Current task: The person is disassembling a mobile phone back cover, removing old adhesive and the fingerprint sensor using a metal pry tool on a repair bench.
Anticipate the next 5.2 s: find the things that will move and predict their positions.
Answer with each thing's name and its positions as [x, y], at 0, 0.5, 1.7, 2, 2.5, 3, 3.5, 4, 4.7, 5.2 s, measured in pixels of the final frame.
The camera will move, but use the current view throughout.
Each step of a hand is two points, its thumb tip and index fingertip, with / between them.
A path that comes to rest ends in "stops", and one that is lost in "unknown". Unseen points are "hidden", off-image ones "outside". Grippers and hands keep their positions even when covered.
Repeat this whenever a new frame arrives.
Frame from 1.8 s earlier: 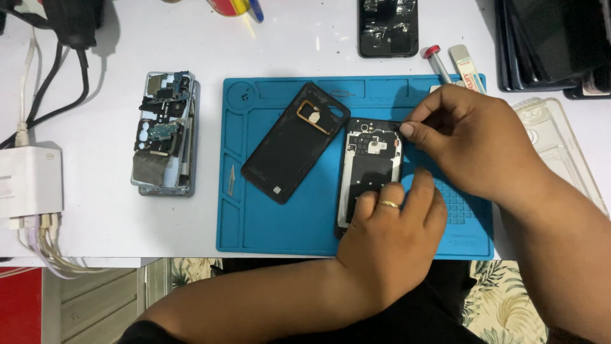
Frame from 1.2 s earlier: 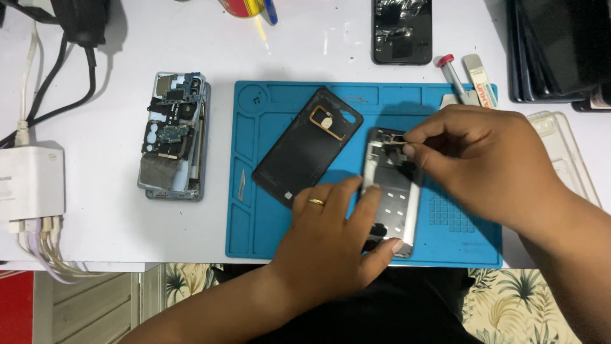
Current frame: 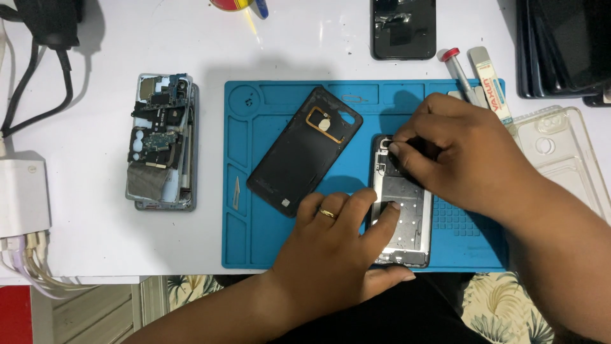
black phone back cover: [305, 151] [305, 151] [402, 171] [401, 180] [398, 180] [399, 139] [408, 118] [390, 179] [404, 214] [410, 179]
black phone body with exposed silver plate: [401, 202] [402, 206] [349, 125] stops
thin metal tweezers pry tool: [485, 81] [485, 81] [514, 123] [562, 149] outside outside [596, 73] [540, 92] [512, 114] [519, 100]
left hand: [406, 279]/[393, 212] [377, 230]/[360, 182] [398, 180]/[412, 151] [389, 181]/[413, 146] [385, 144]/[358, 179] [360, 150]/[375, 90] [356, 127]/[373, 102] [391, 170]/[423, 169] [378, 175]/[401, 171] [366, 162]/[396, 142]
right hand: [397, 149]/[397, 147] [412, 224]/[428, 149] [534, 198]/[535, 182] [579, 180]/[566, 159] [506, 114]/[547, 82] [463, 85]/[529, 105] [489, 74]/[549, 106] [432, 99]/[488, 130] [444, 189]/[504, 152] [593, 55]/[570, 77]

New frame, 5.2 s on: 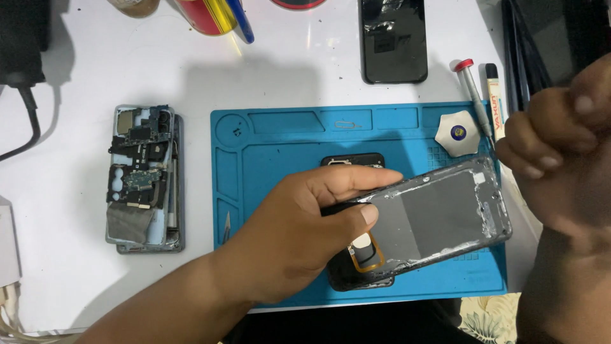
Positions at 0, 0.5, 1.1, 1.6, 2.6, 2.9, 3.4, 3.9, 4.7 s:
black phone back cover: [416, 223] [406, 215] [406, 219] [396, 225] [416, 251] [418, 257] [418, 259] [398, 235] [406, 236]
thin metal tweezers pry tool: [529, 148] [540, 137] [504, 181] [504, 177] [524, 172] [527, 169] [564, 146] [513, 177] [527, 171]
left hand: [370, 208]/[398, 179] [351, 204]/[382, 167] [373, 208]/[404, 178] [366, 210]/[398, 180] [387, 230]/[414, 203] [388, 236]/[414, 207] [388, 237]/[414, 210] [368, 215]/[402, 192] [375, 217]/[403, 187]
right hand: [600, 100]/[577, 121] [575, 127]/[535, 124] [488, 185]/[504, 181] [459, 187]/[468, 177] [546, 186]/[485, 187] [527, 187]/[488, 186] [544, 203]/[528, 192] [474, 192]/[471, 177] [469, 190]/[476, 178]

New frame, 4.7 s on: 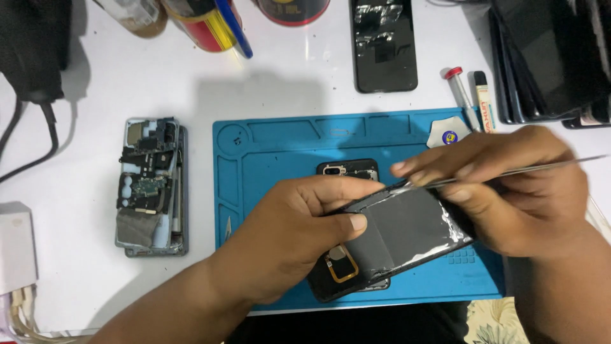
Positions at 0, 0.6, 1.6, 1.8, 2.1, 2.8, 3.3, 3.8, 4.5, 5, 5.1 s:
black phone back cover: [391, 237] [384, 237] [384, 234] [383, 236] [384, 235] [384, 238] [382, 238] [383, 234] [383, 216] [377, 189] [374, 187]
thin metal tweezers pry tool: [501, 173] [479, 190] [497, 185] [485, 199] [494, 186] [502, 186] [485, 189] [491, 182] [500, 129] [506, 97] [472, 126]
left hand: [362, 219]/[390, 191] [357, 215]/[384, 187] [357, 214]/[387, 189] [357, 214]/[389, 187] [358, 215]/[387, 186] [358, 215]/[391, 190] [358, 215]/[387, 188] [358, 213]/[384, 186] [354, 206]/[374, 172] [343, 190]/[362, 157] [344, 187]/[360, 154]
right hand: [449, 192]/[455, 180] [441, 194]/[436, 193] [447, 193]/[448, 187] [439, 206]/[433, 201] [443, 195]/[446, 186] [444, 195]/[451, 185] [436, 199]/[432, 190] [429, 195]/[437, 185] [417, 143]/[424, 138] [454, 114]/[432, 123] [418, 151]/[423, 140]

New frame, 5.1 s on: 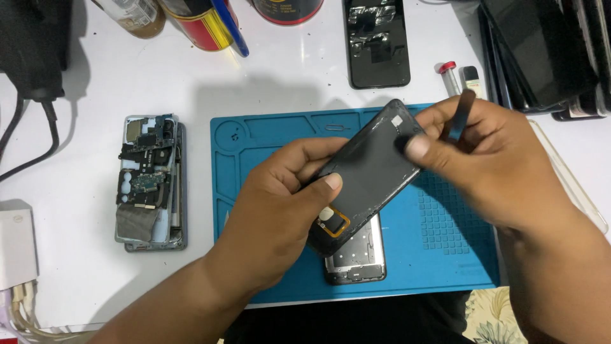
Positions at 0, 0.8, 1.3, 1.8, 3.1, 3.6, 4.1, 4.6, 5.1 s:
black phone back cover: [368, 178] [375, 252] [370, 245] [371, 251] [375, 255] [370, 254] [369, 255] [370, 252] [368, 246]
thin metal tweezers pry tool: [461, 117] [426, 173] [514, 131] [474, 197] [449, 195] [447, 203] [444, 206] [434, 209] [453, 206]
left hand: [337, 178]/[353, 145] [375, 221]/[341, 246] [361, 202]/[391, 182] [365, 207]/[391, 170] [366, 207]/[389, 194] [368, 202]/[390, 182] [365, 203]/[389, 184] [367, 201]/[392, 175] [362, 195]/[376, 196]
right hand: [409, 143]/[414, 132] [387, 186]/[415, 205] [506, 141]/[452, 147] [423, 194]/[431, 189] [403, 198]/[414, 192] [398, 195]/[412, 190] [402, 200]/[408, 196] [392, 203]/[400, 193] [402, 194]/[415, 191]

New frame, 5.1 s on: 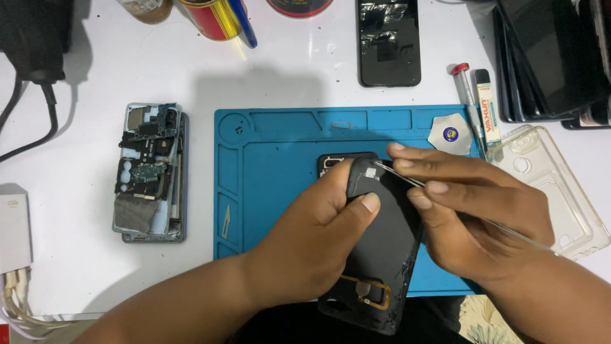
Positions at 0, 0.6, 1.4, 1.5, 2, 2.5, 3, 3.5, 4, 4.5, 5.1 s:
black phone back cover: [376, 247] [380, 254] [377, 256] [377, 256] [377, 257] [375, 254] [376, 255] [374, 251] [357, 209] [365, 210] [386, 217]
thin metal tweezers pry tool: [468, 210] [458, 209] [455, 219] [456, 215] [453, 221] [448, 219] [446, 216] [446, 208] [520, 104] [514, 105] [444, 150]
left hand: [372, 195]/[385, 196] [379, 206]/[399, 187] [379, 206]/[402, 190] [379, 206]/[400, 196] [378, 204]/[399, 191] [378, 201]/[398, 191] [378, 198]/[399, 190] [374, 193]/[394, 188] [345, 165]/[366, 150] [354, 170]/[374, 151] [374, 202]/[391, 175]
right hand: [414, 196]/[428, 193] [410, 208]/[419, 200] [408, 208]/[408, 204] [403, 206]/[415, 196] [401, 206]/[400, 199] [391, 205]/[398, 198] [389, 200]/[394, 196] [394, 190]/[395, 190] [465, 107]/[461, 108] [487, 113]/[471, 115] [414, 163]/[413, 172]

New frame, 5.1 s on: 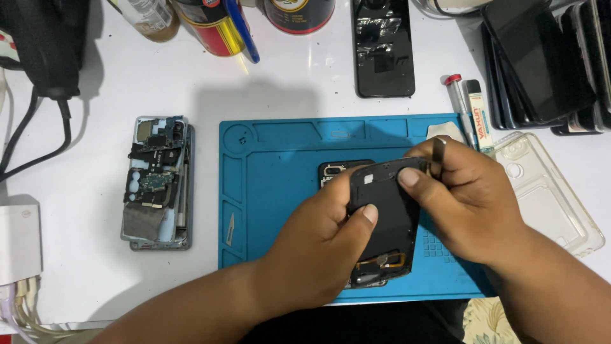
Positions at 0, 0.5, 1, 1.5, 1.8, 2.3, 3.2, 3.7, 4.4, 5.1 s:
black phone back cover: [384, 222] [376, 237] [399, 235] [386, 239] [384, 245] [387, 264] [394, 284] [391, 277] [388, 268] [389, 272]
thin metal tweezers pry tool: [437, 158] [429, 170] [445, 162] [462, 211] [467, 203] [462, 205] [465, 194] [471, 166] [457, 203] [474, 212]
left hand: [371, 208]/[387, 182] [359, 187]/[358, 208] [360, 203]/[385, 205] [362, 204]/[343, 225] [363, 208]/[339, 231] [364, 213]/[336, 232] [376, 222]/[368, 240] [375, 220]/[385, 231] [365, 210]/[365, 225] [372, 213]/[383, 221]
right hand: [409, 170]/[408, 178] [402, 191]/[398, 201] [410, 180]/[413, 197] [420, 204]/[421, 201] [426, 204]/[434, 196] [418, 206]/[422, 204] [428, 211]/[435, 196] [447, 183]/[455, 168] [405, 205]/[417, 197] [418, 212]/[424, 206]

